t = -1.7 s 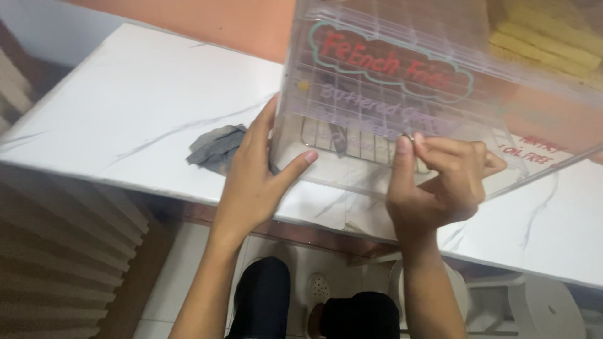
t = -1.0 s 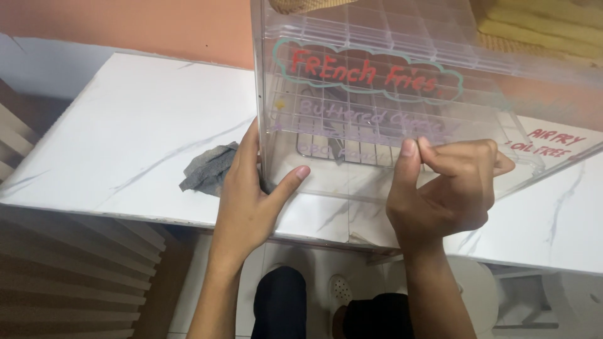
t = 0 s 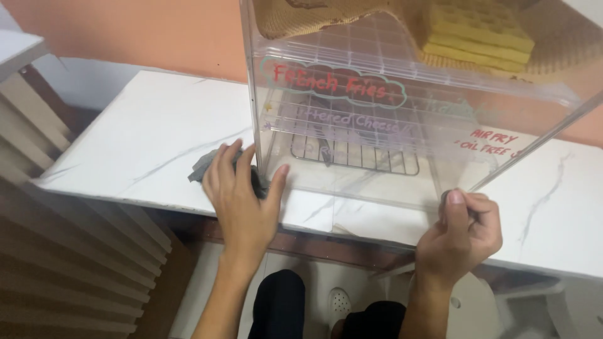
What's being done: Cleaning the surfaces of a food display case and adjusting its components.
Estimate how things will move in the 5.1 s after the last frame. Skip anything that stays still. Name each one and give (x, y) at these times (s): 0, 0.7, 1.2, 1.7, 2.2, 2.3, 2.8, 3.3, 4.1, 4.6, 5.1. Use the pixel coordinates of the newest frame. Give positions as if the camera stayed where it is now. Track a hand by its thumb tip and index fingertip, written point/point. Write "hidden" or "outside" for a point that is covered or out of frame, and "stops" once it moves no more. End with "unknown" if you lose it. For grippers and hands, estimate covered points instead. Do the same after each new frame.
gray cleaning cloth: (209, 168) (453, 94) (454, 174) (345, 187) (423, 195) (407, 210) (285, 195) (256, 194) stops
small metal coin: (445, 197) hidden hidden hidden hidden hidden hidden hidden (430, 120) (452, 74) (440, 79)
left hand: (287, 174)/(257, 146) (430, 112)/(444, 88) (440, 177)/(455, 165) (339, 183)/(348, 171) (411, 203)/(426, 192) (398, 218)/(413, 207) (283, 201)/(288, 188) (274, 183)/(236, 130) (297, 165)/(257, 111) (288, 167)/(260, 112) (284, 162)/(260, 114)
right hand: (459, 195)/(456, 203) (438, 194)/(441, 200) (439, 195)/(443, 201) (442, 196)/(446, 202) (442, 198)/(445, 205) (441, 198)/(445, 204) (437, 194)/(440, 199) (433, 199)/(438, 206) (430, 127)/(453, 122) (435, 83)/(463, 93) (427, 84)/(452, 100)

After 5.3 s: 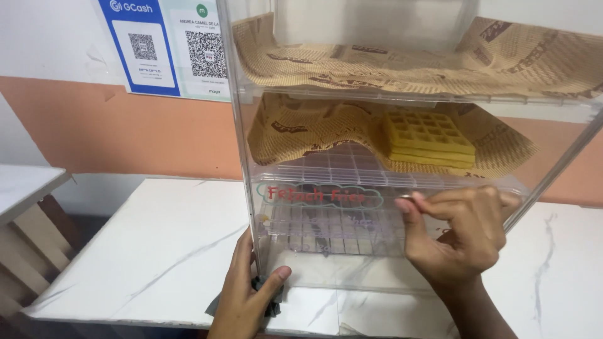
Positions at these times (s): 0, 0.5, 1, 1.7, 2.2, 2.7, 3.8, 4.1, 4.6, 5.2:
small metal coin: (406, 197) (419, 197) (424, 196) (423, 190) (413, 200) (420, 196) (424, 193) (418, 198) (407, 204) (403, 205)
right hand: (400, 198)/(422, 211) (408, 198)/(430, 214) (409, 194)/(431, 212) (411, 197)/(432, 208) (404, 198)/(424, 218) (417, 197)/(430, 207) (414, 197)/(426, 205) (416, 197)/(432, 208) (402, 200)/(422, 211) (394, 202)/(418, 218)

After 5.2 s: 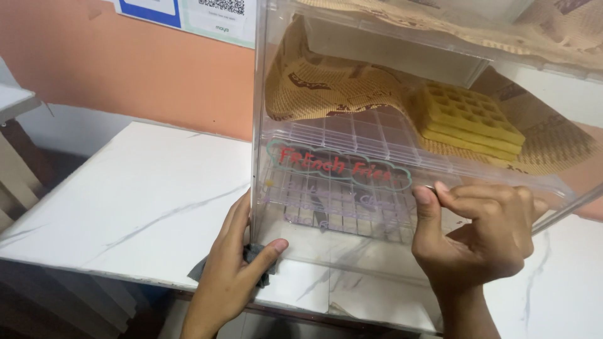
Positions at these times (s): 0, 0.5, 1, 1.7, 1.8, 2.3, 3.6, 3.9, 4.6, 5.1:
small metal coin: (431, 187) (438, 186) (464, 179) (443, 191) (459, 183) (459, 180) (462, 185) (500, 178) (447, 189) (459, 188)
right hand: (420, 182)/(446, 203) (430, 183)/(451, 204) (455, 184)/(474, 196) (446, 190)/(463, 202) (451, 190)/(465, 202) (451, 190)/(467, 203) (449, 193)/(465, 203) (474, 193)/(491, 200) (453, 188)/(472, 203) (462, 191)/(479, 208)

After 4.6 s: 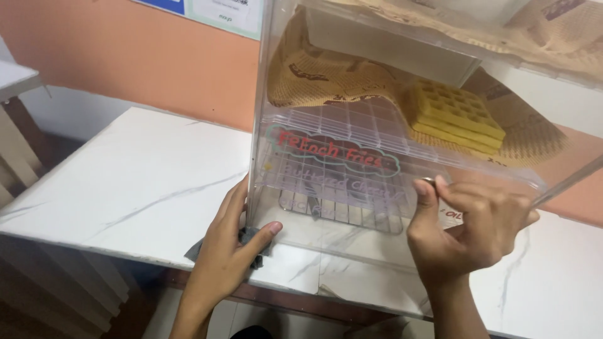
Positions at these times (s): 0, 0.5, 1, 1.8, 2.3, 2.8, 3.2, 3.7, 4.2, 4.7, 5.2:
small metal coin: (430, 180) (441, 178) (445, 176) (458, 177) (452, 176) (441, 183) (431, 186) (475, 175) (454, 181) (451, 183) (448, 183)
right hand: (435, 179)/(451, 193) (443, 182)/(458, 197) (446, 179)/(454, 194) (440, 180)/(459, 196) (434, 180)/(453, 195) (426, 184)/(444, 199) (424, 181)/(445, 201) (460, 174)/(473, 195) (440, 185)/(452, 198) stops

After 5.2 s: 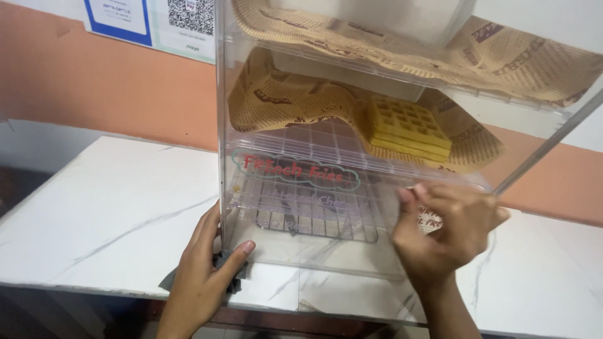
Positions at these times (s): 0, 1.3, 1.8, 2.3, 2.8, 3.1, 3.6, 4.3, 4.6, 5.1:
small metal coin: (411, 188) (399, 194) (402, 194) (400, 193) (417, 186) (396, 195) (424, 208) (415, 194) (385, 197) (398, 190)
right hand: (403, 190)/(419, 202) (399, 191)/(414, 202) (402, 187)/(420, 203) (402, 186)/(417, 202) (408, 181)/(424, 199) (387, 189)/(404, 204) (421, 207)/(433, 204) (412, 198)/(429, 194) (391, 200)/(401, 199) (406, 188)/(419, 200)

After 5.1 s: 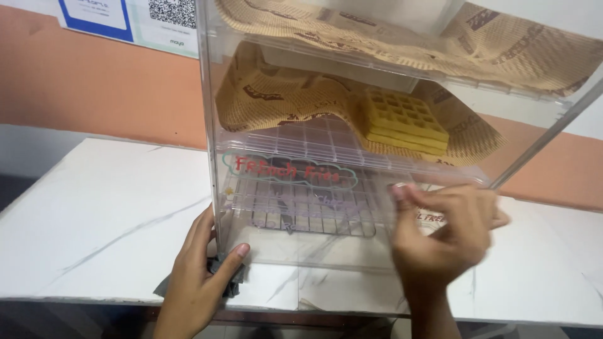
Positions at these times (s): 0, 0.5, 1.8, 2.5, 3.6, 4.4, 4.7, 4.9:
small metal coin: (398, 186) (412, 185) (433, 182) (409, 189) (402, 188) (412, 191) (401, 190) (418, 185)
right hand: (405, 184)/(419, 196) (409, 187)/(423, 203) (425, 180)/(441, 200) (416, 186)/(432, 205) (404, 188)/(419, 203) (418, 186)/(436, 206) (408, 186)/(425, 204) (416, 182)/(432, 201)

